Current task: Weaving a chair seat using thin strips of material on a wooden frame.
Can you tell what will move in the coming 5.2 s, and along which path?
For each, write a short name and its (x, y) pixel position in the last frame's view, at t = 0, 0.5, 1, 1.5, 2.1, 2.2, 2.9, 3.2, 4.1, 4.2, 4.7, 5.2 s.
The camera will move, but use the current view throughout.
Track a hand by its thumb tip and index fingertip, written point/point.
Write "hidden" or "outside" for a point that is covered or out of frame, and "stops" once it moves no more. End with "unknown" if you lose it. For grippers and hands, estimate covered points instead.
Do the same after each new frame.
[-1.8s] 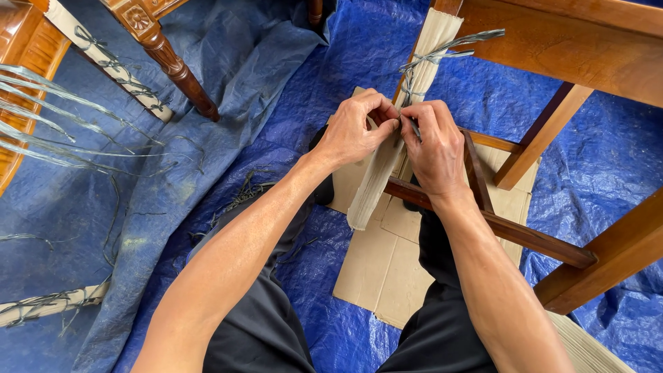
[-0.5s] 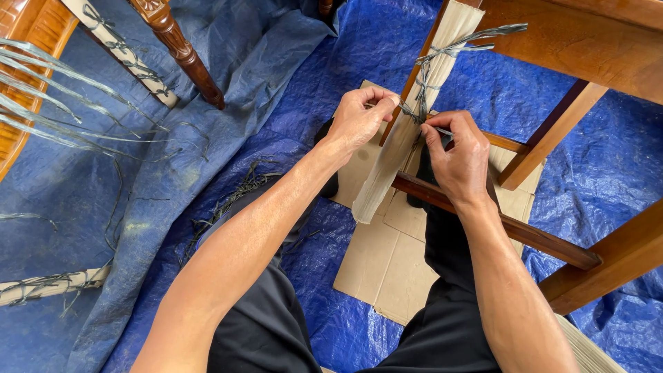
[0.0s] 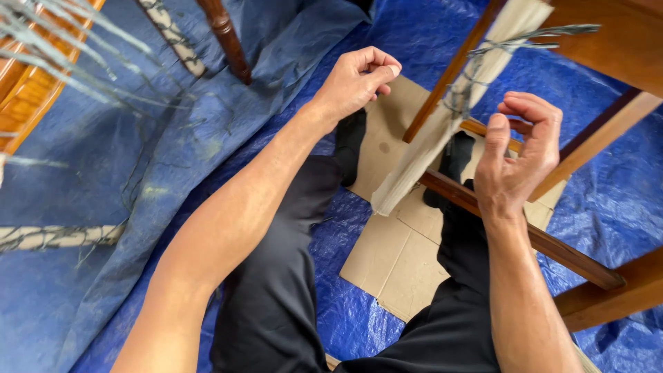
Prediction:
gray plastic tying strip: hidden hidden (224, 204) (237, 144) (586, 116) (581, 115) (444, 106) (442, 121) (443, 131) (444, 130) (443, 132) (447, 137)
left hand: (396, 68)/(397, 70) (243, 171)/(244, 171) (237, 207)/(226, 205) (250, 154)/(255, 153) (450, 63)/(458, 67) (440, 65)/(440, 69) (436, 101)/(440, 110) (423, 108)/(427, 112) (433, 129)/(426, 124) (433, 128)/(423, 122) (434, 133)/(419, 127) (439, 139)/(436, 129)
right hand: (498, 112)/(508, 106) (385, 149)/(387, 151) (376, 148)/(378, 147) (389, 142)/(390, 144) (587, 108)/(560, 115) (581, 118)/(568, 117) (464, 138)/(461, 136) (475, 150)/(471, 149) (460, 151)/(467, 161) (460, 151)/(467, 162) (456, 150)/(464, 163) (447, 149)/(455, 156)

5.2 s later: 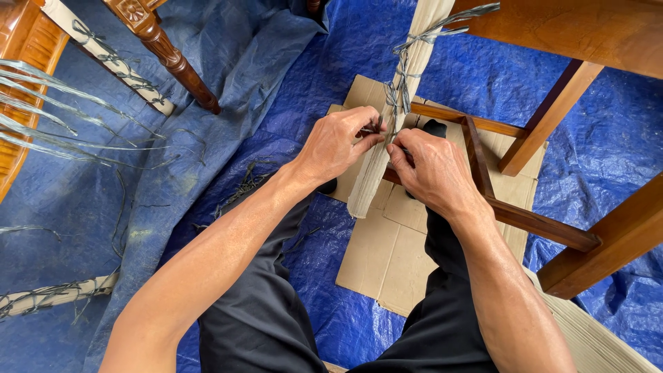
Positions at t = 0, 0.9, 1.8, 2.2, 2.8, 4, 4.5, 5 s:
left hand: (381, 139)/(376, 129) (378, 139)/(389, 130) (388, 139)/(382, 134) (375, 134)/(382, 128) (388, 124)/(390, 138) (367, 123)/(364, 124) (386, 132)/(382, 127) (384, 126)/(377, 123)
right hand: (389, 147)/(400, 153) (393, 142)/(393, 131) (382, 142)/(383, 132) (389, 142)/(384, 135) (389, 140)/(395, 136) (396, 124)/(397, 123) (389, 124)/(389, 118) (388, 127)/(387, 121)

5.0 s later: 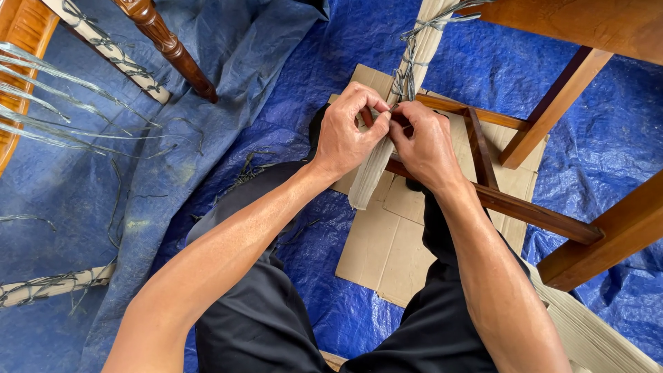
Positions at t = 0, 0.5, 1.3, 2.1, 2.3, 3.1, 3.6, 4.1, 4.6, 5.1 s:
gray plastic tying strip: (390, 114) (387, 116) (388, 121) (385, 123) (387, 123) (396, 117) (398, 120) stops
left hand: (388, 116)/(381, 113) (387, 127)/(385, 105) (382, 104)/(379, 101) (384, 117)/(388, 112) (385, 119)/(387, 111) (390, 109)/(386, 113) (393, 111)/(394, 114) (387, 101)/(385, 110) (361, 92)/(359, 92) (220, 204)/(220, 201)
right hand: (392, 117)/(391, 111) (391, 115)/(393, 115) (392, 112)/(396, 118) (391, 114)/(395, 120) (391, 118)/(396, 117) (396, 119)/(400, 112) (394, 125)/(403, 118) (402, 128)/(410, 124) (420, 118)/(427, 110) (334, 158)/(337, 158)

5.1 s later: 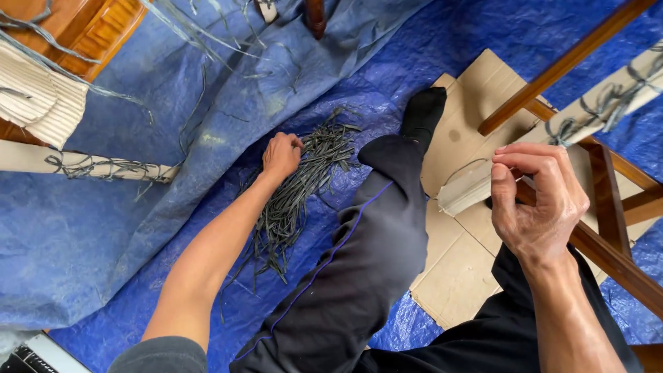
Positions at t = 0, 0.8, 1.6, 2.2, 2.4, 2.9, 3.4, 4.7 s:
gray plastic tying strip: hidden (290, 153) (301, 99) (578, 139) outside (630, 128) (557, 138) (554, 156)
left hand: (299, 150)/(299, 147) (293, 150)/(287, 145) (294, 95)/(296, 99) (558, 134)/(544, 133) (590, 104)/(575, 103) (651, 105)/(639, 109) (536, 123)/(557, 105) (529, 144)/(520, 139)
right hand: (497, 156)/(503, 158) (474, 154)/(479, 158) (480, 148)/(485, 152) (576, 158)/(544, 155) outside (654, 150)/(607, 160) (577, 151)/(574, 152) (566, 189)/(558, 186)

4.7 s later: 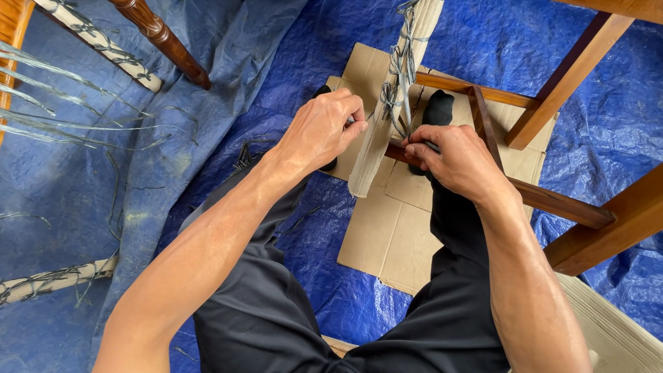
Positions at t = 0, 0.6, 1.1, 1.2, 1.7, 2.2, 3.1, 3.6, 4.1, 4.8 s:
gray plastic tying strip: (388, 126) (380, 133) (391, 132) (373, 142) (386, 134) (395, 128) (400, 119) (383, 118) (401, 116) (384, 123)
left hand: (363, 125)/(354, 124) (376, 158)/(367, 153) (386, 123)/(378, 126) (377, 111)/(379, 118) (389, 112)/(379, 133) (366, 108)/(366, 119) (395, 124)/(382, 125) (371, 104)/(362, 108) (398, 113)/(387, 114) (387, 127)/(382, 121)
right hand: (412, 150)/(409, 148) (389, 141)/(384, 132) (382, 141)/(385, 138) (381, 143)/(378, 138) (387, 137)/(394, 131) (410, 142)/(420, 143) (406, 122)/(406, 115) (393, 126)/(394, 121) (388, 129)/(387, 119) (389, 132)/(391, 118)

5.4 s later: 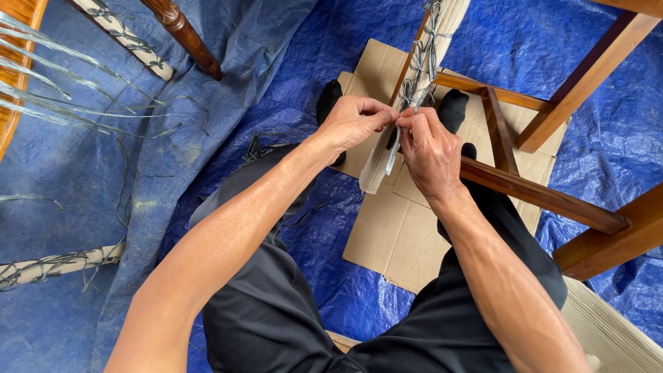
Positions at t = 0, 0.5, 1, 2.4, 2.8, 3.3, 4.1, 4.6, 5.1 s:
gray plastic tying strip: (398, 128) (398, 122) (398, 128) (395, 130) (394, 134) (387, 146) (383, 150) (392, 143) (389, 143)
left hand: (395, 113)/(394, 118) (379, 103)/(378, 115) (368, 115)/(369, 112) (364, 132)/(359, 134) (362, 145)/(353, 148) (375, 171)/(368, 170) (377, 116)/(370, 125) (379, 137)/(375, 138) (378, 143)/(370, 139)
right hand: (401, 123)/(406, 122) (407, 134)/(414, 132) (459, 114)/(447, 112) (428, 147)/(422, 147) (408, 160)/(404, 153) (388, 157)/(385, 149) (383, 151)/(382, 149) (390, 151)/(397, 141) (392, 151)/(396, 142)

